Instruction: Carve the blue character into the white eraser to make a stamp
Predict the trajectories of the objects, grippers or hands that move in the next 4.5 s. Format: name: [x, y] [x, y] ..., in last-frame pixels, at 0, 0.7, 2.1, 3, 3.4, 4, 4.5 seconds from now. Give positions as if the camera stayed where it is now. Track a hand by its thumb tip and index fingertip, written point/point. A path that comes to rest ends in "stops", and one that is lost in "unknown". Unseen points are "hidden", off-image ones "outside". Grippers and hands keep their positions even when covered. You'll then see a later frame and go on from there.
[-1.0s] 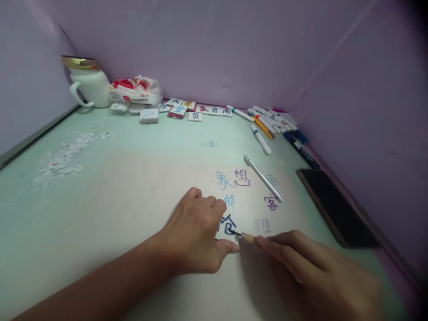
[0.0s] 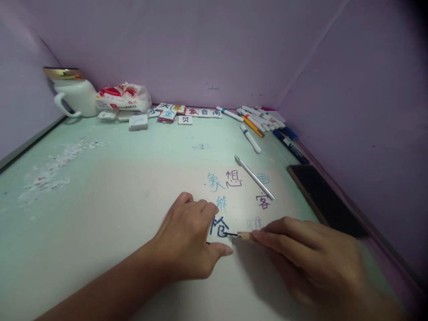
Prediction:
white eraser with blue 枪 character: [219, 227] [220, 229] [219, 229] [219, 228] [227, 219] [222, 211] [223, 218]
wooden-handled carving gouge: [254, 237] [250, 238] [268, 217] [268, 223] [277, 203] [276, 203] [277, 199]
left hand: [226, 246]/[215, 221] [225, 246]/[216, 225] [222, 246]/[218, 222] [224, 239]/[220, 213] [221, 223]/[230, 209] [216, 225]/[226, 201] [213, 223]/[224, 205]
right hand: [268, 237]/[254, 238] [260, 241]/[248, 242] [273, 217]/[265, 217] [272, 224]/[263, 225] [280, 203]/[274, 202] [274, 201]/[270, 199] [277, 197]/[273, 196]

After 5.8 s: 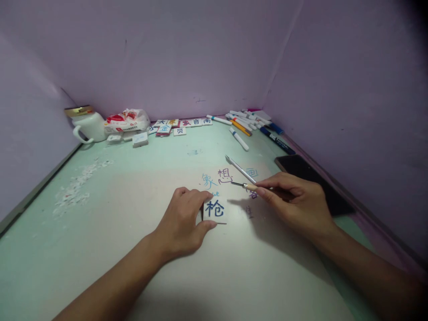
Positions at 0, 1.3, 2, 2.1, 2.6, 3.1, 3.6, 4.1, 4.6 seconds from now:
wooden-handled carving gouge: [257, 188] [250, 204] [240, 232] [241, 231] [240, 235] [239, 233] [237, 233] [261, 167] [251, 166]
left hand: [210, 218]/[213, 199] [215, 220]/[202, 212] [200, 220]/[217, 200] [202, 221]/[221, 202] [205, 222]/[221, 207] [207, 221]/[220, 208] [207, 220]/[220, 209] [208, 222]/[216, 206] [208, 222]/[217, 206]
right hand: [258, 187]/[254, 187] [252, 203]/[247, 202] [249, 238]/[241, 230] [249, 239]/[240, 230] [250, 241]/[239, 235] [248, 237]/[240, 235] [246, 236]/[239, 237] [265, 165]/[262, 163] [250, 174]/[248, 173]

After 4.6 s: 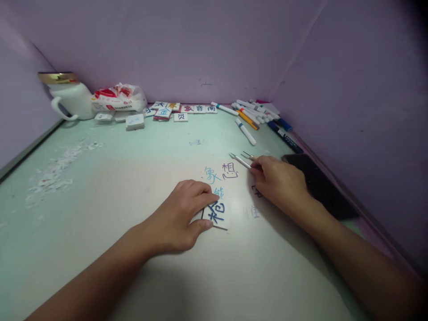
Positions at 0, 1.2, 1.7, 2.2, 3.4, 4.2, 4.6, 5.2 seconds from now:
wooden-handled carving gouge: [258, 161] [268, 166] stops
silver craft knife: [246, 166] [253, 218] [247, 218] [246, 218] [241, 212] stops
left hand: [210, 220]/[220, 203] [213, 232]/[223, 202] [213, 225]/[217, 203] [214, 224]/[216, 202] [214, 216]/[214, 196] stops
right hand: [255, 170]/[252, 169] [255, 220]/[247, 216] [248, 217]/[238, 212] [247, 218]/[240, 216] [246, 213]/[231, 208] [250, 219]/[232, 211] [252, 223]/[232, 214] [251, 219]/[231, 211]

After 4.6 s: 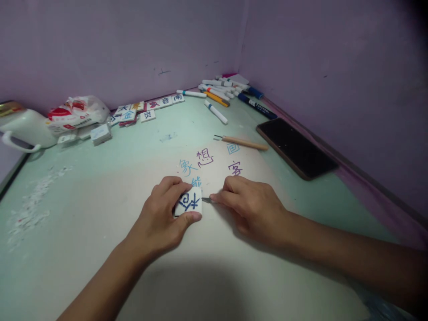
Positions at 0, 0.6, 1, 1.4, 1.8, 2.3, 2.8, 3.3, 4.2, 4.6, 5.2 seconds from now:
right hand: [232, 204]/[213, 200] [230, 201]/[210, 198] [231, 204]/[212, 201] [230, 204]/[210, 200] [228, 204]/[210, 199] [227, 200]/[210, 198] [230, 194]/[211, 193] [227, 194]/[211, 195] [228, 199]/[215, 201] [225, 196]/[214, 198] [225, 197]/[213, 198]

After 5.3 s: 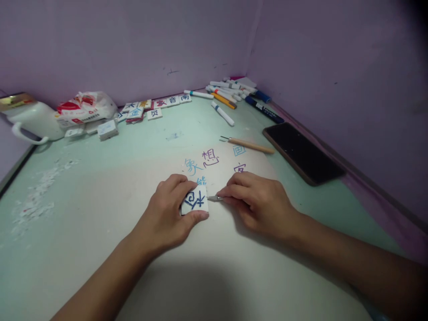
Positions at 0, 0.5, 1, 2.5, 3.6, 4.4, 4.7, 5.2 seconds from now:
silver craft knife: [224, 200] [224, 201] [224, 200] [224, 205] [224, 205] [224, 205] [224, 206] [225, 209]
right hand: [229, 197]/[218, 198] [231, 200]/[217, 199] [231, 198]/[219, 199] [231, 203]/[217, 203] [230, 203]/[218, 203] [231, 202]/[219, 203] [231, 203]/[220, 204] [233, 206]/[220, 207]

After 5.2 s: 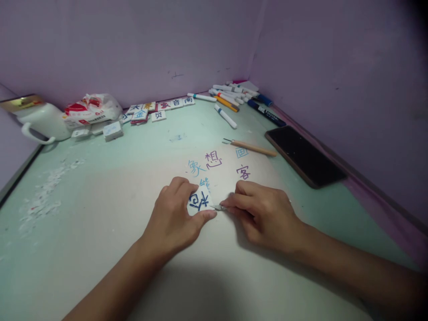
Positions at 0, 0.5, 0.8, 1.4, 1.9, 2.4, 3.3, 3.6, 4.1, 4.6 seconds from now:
white eraser with blue 枪 character: [199, 201] [200, 198] [198, 199] [197, 192] [198, 197] [194, 203] [198, 207] [202, 207] stops
silver craft knife: [228, 210] [244, 188] [245, 188] [242, 189] [241, 190] [239, 191] [237, 191] [236, 189] [211, 191] [211, 190]
left hand: [209, 207]/[200, 190] [194, 207]/[207, 191] [195, 208]/[206, 189] [191, 206]/[197, 180] [191, 209]/[206, 185] [165, 199]/[181, 181] [195, 225]/[203, 184] [198, 220]/[196, 194] [199, 217]/[194, 192] [201, 215]/[192, 191]
right hand: [236, 207]/[223, 208] [245, 186]/[233, 185] [245, 185]/[233, 183] [240, 188]/[229, 185] [238, 188]/[227, 186] [237, 190]/[227, 188] [237, 190]/[224, 188] [236, 188]/[224, 186] [220, 184]/[208, 188] [221, 184]/[205, 189]

